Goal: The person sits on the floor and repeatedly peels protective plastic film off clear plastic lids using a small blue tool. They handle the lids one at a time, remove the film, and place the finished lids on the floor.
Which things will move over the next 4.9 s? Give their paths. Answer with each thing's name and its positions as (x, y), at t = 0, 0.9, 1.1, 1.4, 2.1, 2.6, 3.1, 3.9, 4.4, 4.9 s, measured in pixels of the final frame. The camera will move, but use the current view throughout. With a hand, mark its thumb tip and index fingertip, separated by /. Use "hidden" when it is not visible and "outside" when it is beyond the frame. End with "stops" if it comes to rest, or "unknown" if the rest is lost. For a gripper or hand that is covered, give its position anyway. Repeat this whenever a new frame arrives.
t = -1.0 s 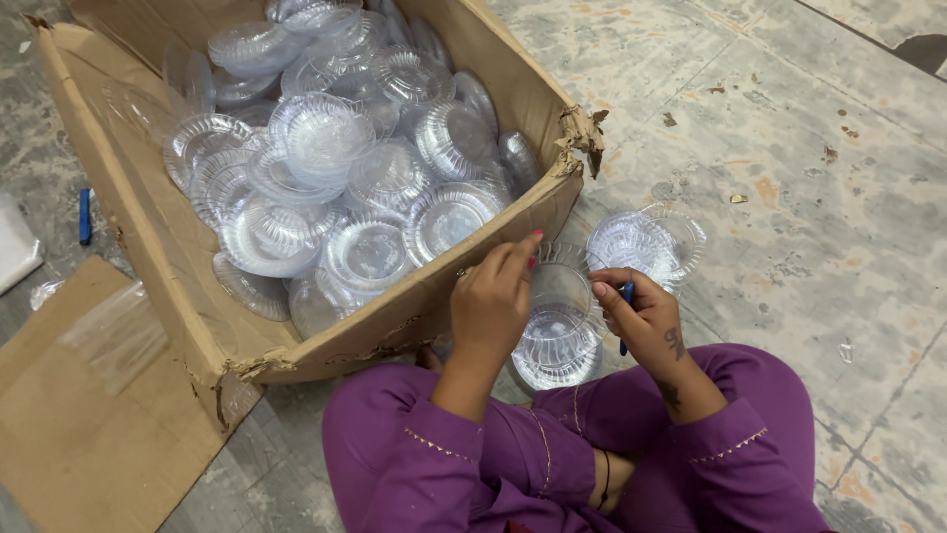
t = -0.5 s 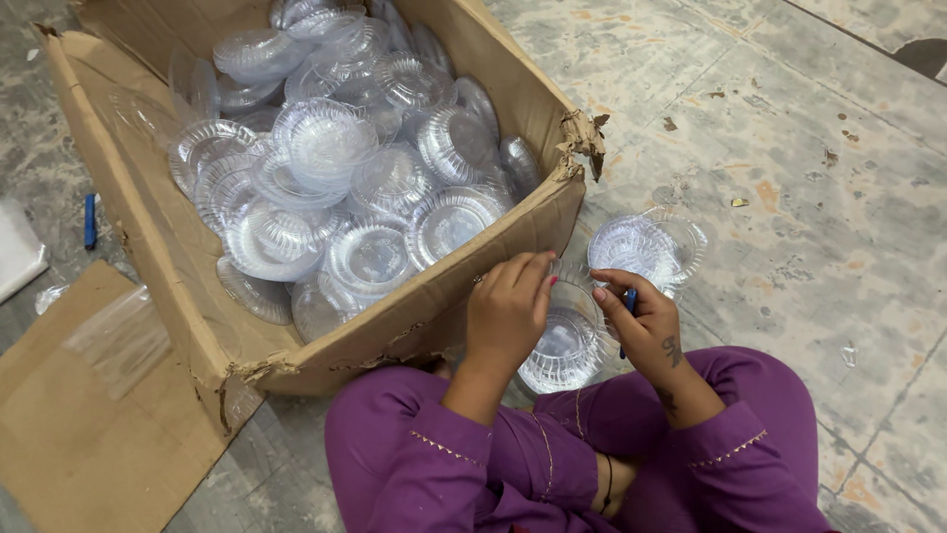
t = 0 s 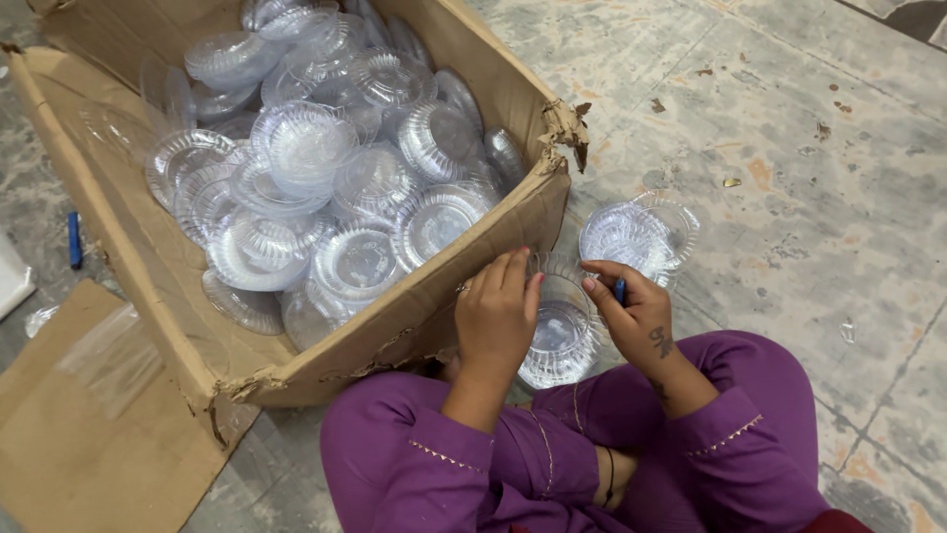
clear ribbed plastic lid: (553, 303) (581, 404) (567, 420) (537, 378) (533, 286) (540, 289) (554, 355) (562, 402) (525, 357) (532, 399)
small blue tool: (620, 298) hidden hidden hidden (619, 296) (616, 294) (628, 306) (628, 336) (628, 357) (596, 349)
left hand: (539, 276)/(523, 251) (582, 349)/(575, 333) (579, 356)/(570, 351) (548, 324)/(545, 319) (524, 251)/(515, 246) (527, 256)/(519, 251) (543, 307)/(539, 306) (566, 346)/(559, 349) (515, 294)/(511, 301) (542, 343)/(532, 346)
right hand: (587, 283)/(585, 265) (614, 315)/(598, 329) (601, 331)/(597, 355) (591, 320)/(589, 347) (623, 228)/(600, 253) (586, 252)/(586, 250) (643, 264)/(601, 298) (629, 322)/(604, 365) (662, 408)/(628, 372) (626, 467)/(592, 355)

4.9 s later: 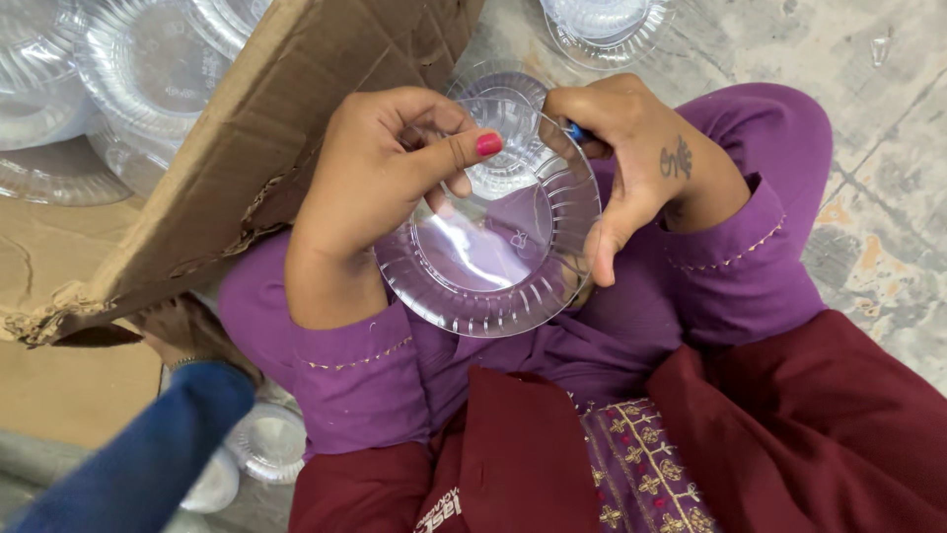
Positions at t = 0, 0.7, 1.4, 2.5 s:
clear ribbed plastic lid: (487, 222) (471, 223) (464, 204) (455, 181)
left hand: (490, 140)/(477, 145) (475, 146)/(460, 148) (455, 124)/(445, 133) (435, 100)/(420, 110)
right hand: (612, 285)/(565, 141) (584, 275)/(571, 161) (572, 247)/(569, 147) (569, 207)/(574, 133)

